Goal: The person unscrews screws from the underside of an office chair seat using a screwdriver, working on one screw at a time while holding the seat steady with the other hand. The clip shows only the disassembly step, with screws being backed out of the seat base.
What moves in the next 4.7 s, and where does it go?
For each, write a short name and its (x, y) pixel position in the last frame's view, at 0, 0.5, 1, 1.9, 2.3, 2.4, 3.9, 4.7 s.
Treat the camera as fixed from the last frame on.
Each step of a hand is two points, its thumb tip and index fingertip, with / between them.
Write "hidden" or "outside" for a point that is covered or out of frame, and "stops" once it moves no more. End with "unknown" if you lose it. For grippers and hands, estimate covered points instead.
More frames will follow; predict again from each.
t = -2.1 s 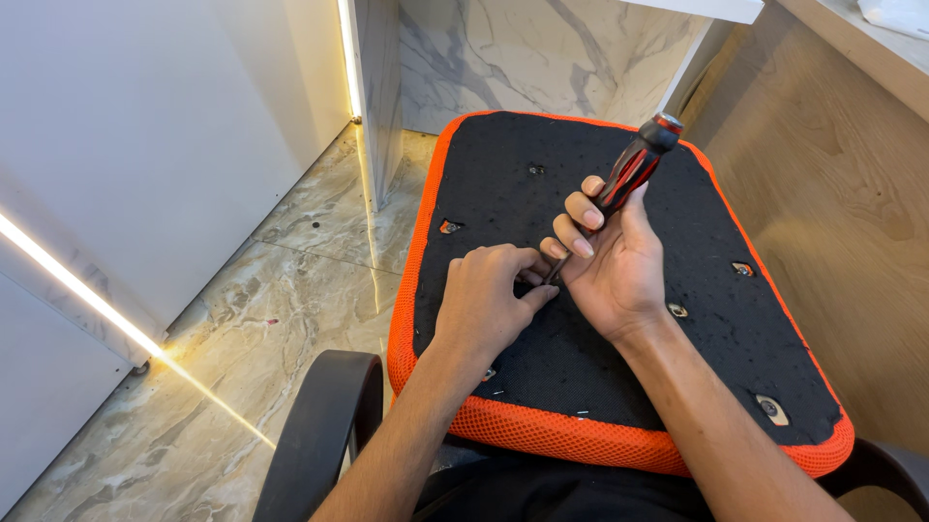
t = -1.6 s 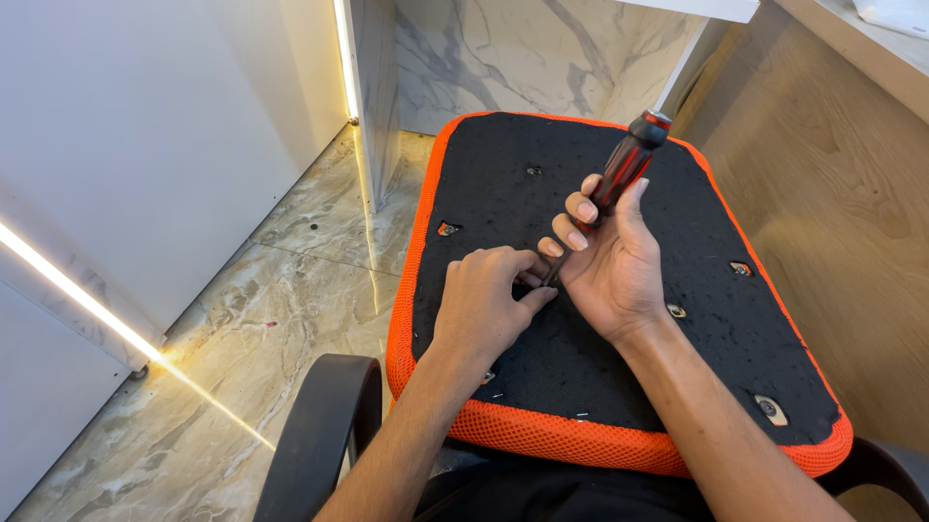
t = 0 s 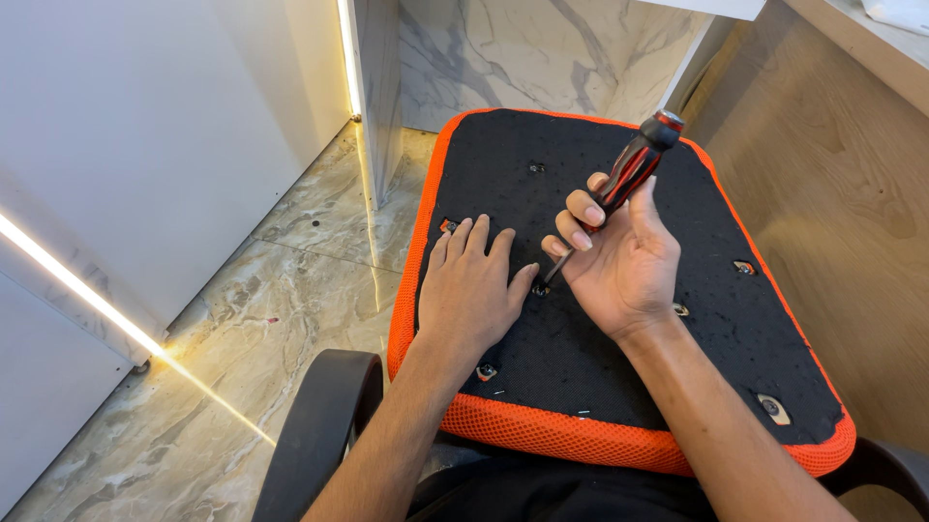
left hand: (533, 269)/(502, 228) (533, 269)/(496, 229) (533, 269)/(498, 229) (534, 270)/(500, 230) (534, 270)/(500, 230) (533, 271)/(500, 231) (547, 294)/(540, 279) (551, 292)/(541, 281)

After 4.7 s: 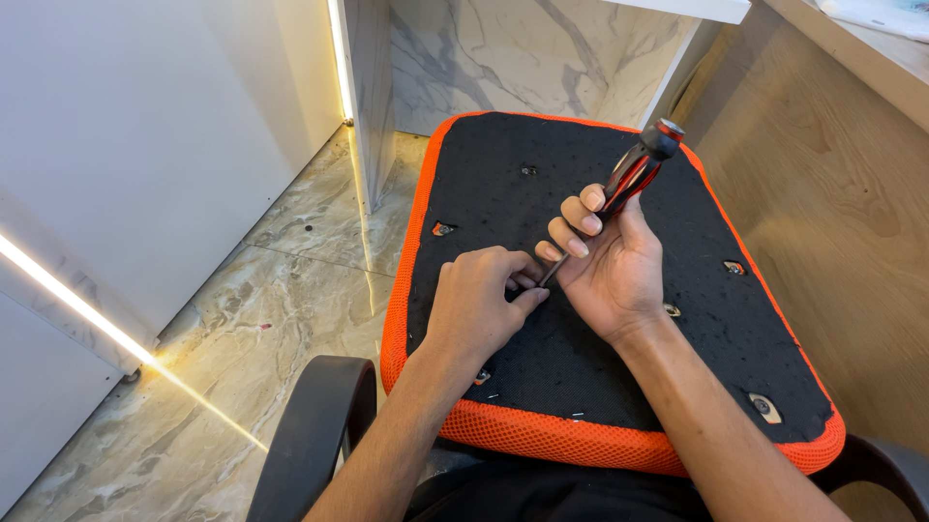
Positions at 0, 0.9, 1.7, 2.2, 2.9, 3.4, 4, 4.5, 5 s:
left hand: (545, 294)/(535, 283) (549, 293)/(536, 284) (527, 294)/(542, 267) (533, 275)/(514, 227) (537, 276)/(521, 238) (535, 277)/(521, 239) (519, 303)/(522, 276) (524, 303)/(525, 286) (525, 302)/(526, 286)
right hand: (641, 169)/(596, 200) (646, 169)/(596, 197) (652, 165)/(604, 191) (650, 182)/(599, 196) (656, 175)/(602, 190) (669, 167)/(608, 188) (665, 159)/(612, 204) (677, 179)/(615, 196) (676, 157)/(614, 195)

